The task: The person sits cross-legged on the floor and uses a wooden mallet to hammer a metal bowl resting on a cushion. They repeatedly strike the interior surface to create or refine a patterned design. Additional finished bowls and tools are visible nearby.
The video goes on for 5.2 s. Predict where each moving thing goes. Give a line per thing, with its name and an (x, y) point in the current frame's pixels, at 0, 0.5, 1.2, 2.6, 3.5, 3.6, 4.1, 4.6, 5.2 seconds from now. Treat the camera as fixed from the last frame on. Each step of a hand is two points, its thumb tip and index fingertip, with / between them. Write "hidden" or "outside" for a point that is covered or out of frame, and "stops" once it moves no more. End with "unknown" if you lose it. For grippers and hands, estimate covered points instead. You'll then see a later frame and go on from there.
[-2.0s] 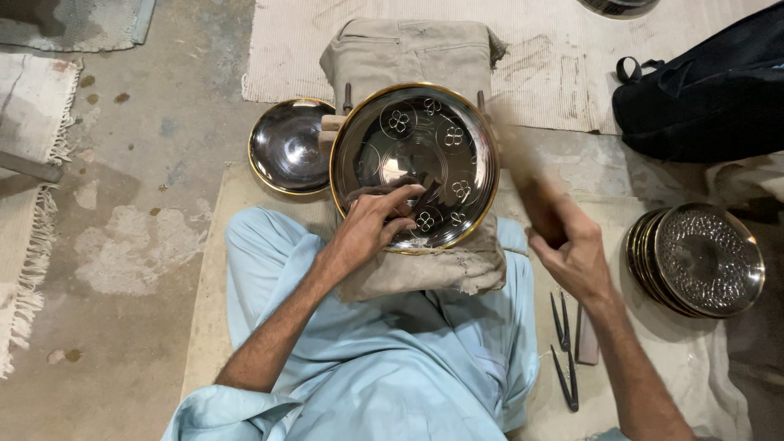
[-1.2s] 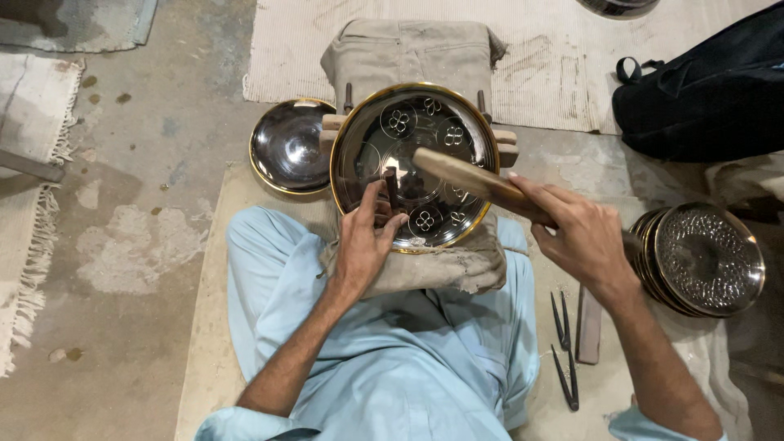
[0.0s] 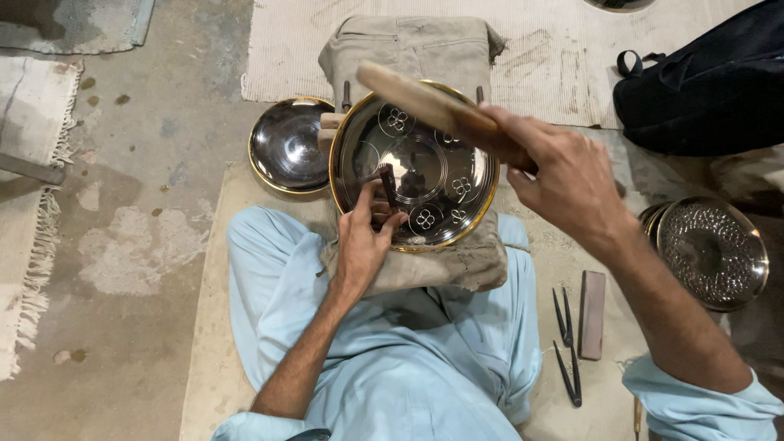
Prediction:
wooden mallet stick: (484, 132) (494, 135) (513, 178) (523, 222) (492, 135) (514, 172) (515, 176) (509, 173) (511, 198)
small metal punch: (390, 187) (394, 187) (413, 192) (391, 188) (391, 188) (394, 192) (396, 191) (396, 189) (401, 196)
left hand: (404, 213)/(385, 178) (404, 214)/(391, 179) (412, 220)/(411, 181) (399, 214)/(386, 172) (400, 215)/(388, 176) (401, 216)/(390, 177) (399, 217)/(391, 179) (401, 219)/(391, 180) (410, 222)/(412, 180)
right hand: (521, 165)/(483, 130) (523, 169)/(490, 126) (537, 209)/(520, 159) (532, 257)/(535, 206) (516, 178)/(489, 137) (517, 184)/(483, 148) (526, 194)/(497, 149) (523, 193)/(497, 149) (536, 228)/(517, 178)

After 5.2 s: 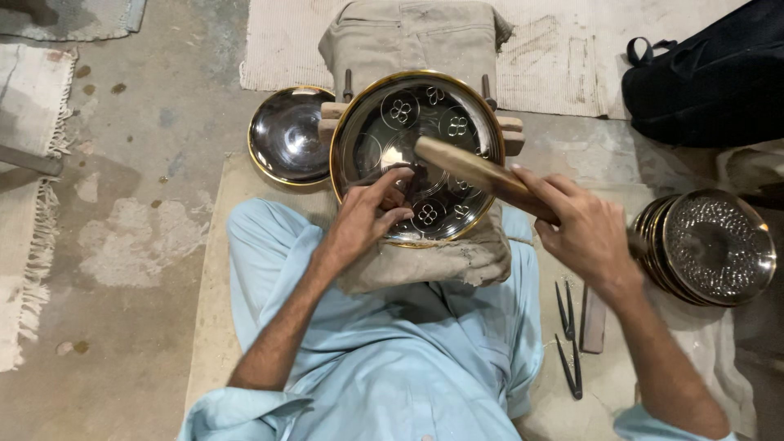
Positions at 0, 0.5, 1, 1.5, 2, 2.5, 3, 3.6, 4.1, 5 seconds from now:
wooden mallet stick: (514, 191) (550, 222) (539, 250) (542, 202) (513, 157) (503, 149) (504, 144) (506, 157) (524, 219) (544, 212)
small metal punch: (403, 189) (436, 209) (433, 211) (416, 196) (401, 180) (383, 178) (379, 182) (401, 181) (436, 199) (424, 194)
left hand: (412, 215)/(414, 173) (410, 223)/(442, 196) (408, 222)/(443, 199) (409, 215)/(425, 178) (402, 208)/(398, 168) (392, 206)/(377, 168) (389, 205)/(376, 169) (405, 202)/(398, 165) (417, 218)/(443, 186) (412, 213)/(436, 178)
right hand: (539, 222)/(521, 171) (528, 261)/(558, 216) (522, 270)/(551, 233) (527, 239)/(548, 190) (531, 188)/(520, 139) (516, 162)/(484, 124) (515, 149)/(466, 121) (537, 186)/(508, 132) (530, 251)/(546, 206) (529, 244)/(538, 200)

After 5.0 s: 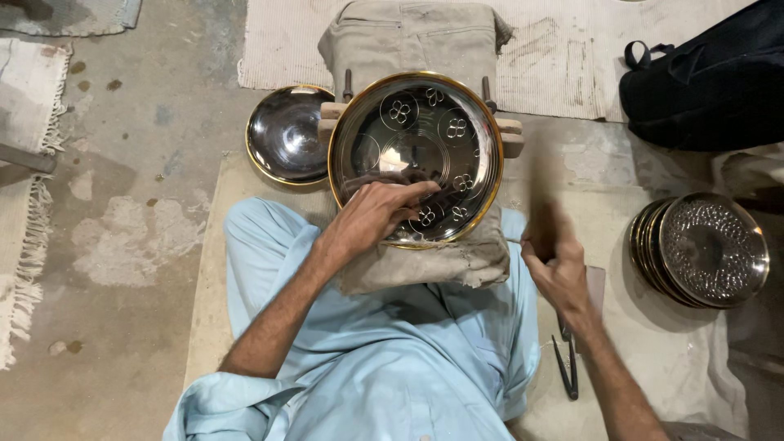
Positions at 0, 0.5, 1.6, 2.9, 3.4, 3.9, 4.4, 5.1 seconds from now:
wooden mallet stick: (543, 214) (546, 152) (514, 172) (507, 125) (509, 149) (513, 182) (515, 202) (520, 127)
small metal punch: (423, 196) (403, 183) (387, 179) (396, 180) (408, 182) (418, 186) (415, 193) (367, 171)
left hand: (411, 215)/(435, 180) (407, 206)/(407, 167) (400, 202)/(382, 164) (404, 204)/(392, 167) (407, 208)/(407, 170) (412, 213)/(418, 174) (411, 218)/(422, 182) (379, 199)/(359, 156)
right hand: (527, 246)/(537, 202) (527, 198)/(551, 144) (542, 205)/(516, 151) (520, 161)/(508, 107) (530, 181)/(520, 134) (541, 211)/(532, 164) (534, 226)/(521, 181) (496, 158)/(518, 125)

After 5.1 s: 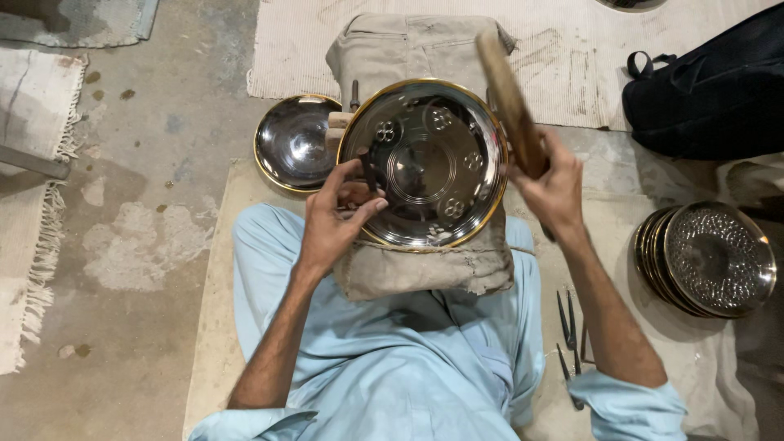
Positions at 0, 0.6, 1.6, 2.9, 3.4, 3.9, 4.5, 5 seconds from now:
wooden mallet stick: (522, 132) (567, 174) (530, 213) (512, 154) (561, 207) (564, 257) (536, 252) (540, 252)
small metal punch: (370, 175) (422, 190) (434, 200) (407, 184) (433, 196) (443, 183) (447, 200) (445, 203)
left hand: (381, 203)/(362, 161) (424, 212)/(426, 175) (426, 218)/(445, 184) (417, 209)/(399, 169) (427, 215)/(446, 181) (431, 204)/(450, 171) (430, 214)/(459, 192) (428, 213)/(458, 194)
right hand: (498, 163)/(520, 131) (481, 229)/(497, 211) (545, 233)/(553, 192) (545, 174)/(521, 126) (540, 227)/(552, 189) (503, 278)/(514, 265) (517, 277)/(531, 253) (515, 278)/(530, 250)

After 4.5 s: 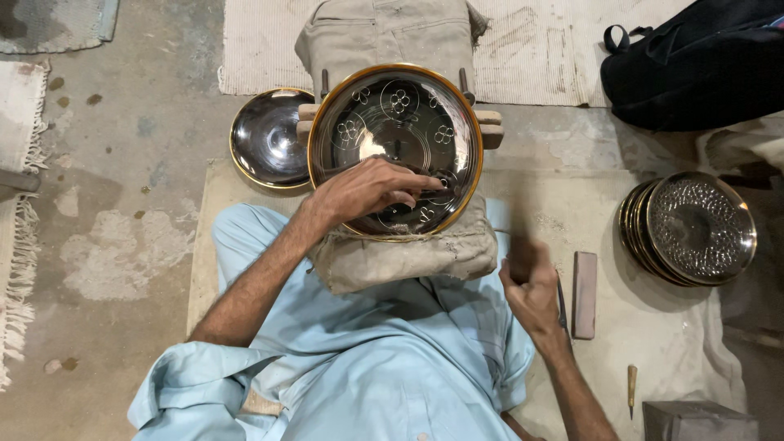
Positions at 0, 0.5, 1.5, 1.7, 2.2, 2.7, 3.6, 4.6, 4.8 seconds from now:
wooden mallet stick: (522, 239) (526, 238) (510, 134) (485, 137) (485, 145) (481, 140) (466, 119) (436, 111) (474, 118)
small metal punch: (429, 191) (427, 194) (407, 170) (396, 168) (392, 170) (381, 169) (373, 172) stops
left hand: (412, 206)/(441, 182) (411, 206)/(439, 184) (397, 192)/(402, 156) (393, 191)/(390, 154) (389, 191)/(385, 154) (388, 188)/(375, 156) (388, 190)/(366, 156) (392, 184)/(374, 168) (392, 182)/(369, 159)
right hand: (505, 264)/(517, 239) (504, 265)/(516, 236) (510, 195)/(516, 133) (512, 178)/(505, 122) (515, 164)/(491, 117) (504, 151)/(469, 107) (506, 133)/(462, 85) (475, 123)/(432, 77) (490, 120)/(445, 89)

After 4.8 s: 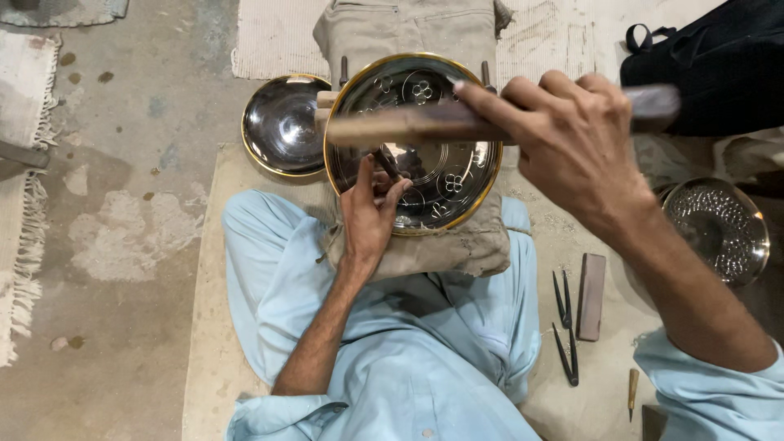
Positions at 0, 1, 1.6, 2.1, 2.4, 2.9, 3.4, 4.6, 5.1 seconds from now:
wooden mallet stick: (500, 119) (530, 142) (527, 149) (539, 179) (571, 172) (531, 179) (558, 174) (547, 168) (535, 147)
small metal punch: (387, 168) (411, 164) (427, 165) (429, 178) (429, 179) (424, 176) (426, 181) (420, 182) (418, 171)
left hand: (407, 180)/(385, 155) (414, 185)/(405, 149) (418, 192)/(423, 152) (424, 198)/(438, 162) (423, 199)/(439, 162) (416, 201)/(426, 160) (416, 202)/(430, 164) (415, 202)/(431, 165) (413, 198)/(415, 160)
right hand: (515, 122)/(472, 88) (551, 149)/(524, 113) (557, 172)/(553, 134) (555, 203)/(553, 168) (550, 209)/(556, 176) (542, 222)/(551, 173) (548, 214)/(570, 162) (540, 215)/(555, 163) (537, 198)/(535, 141)

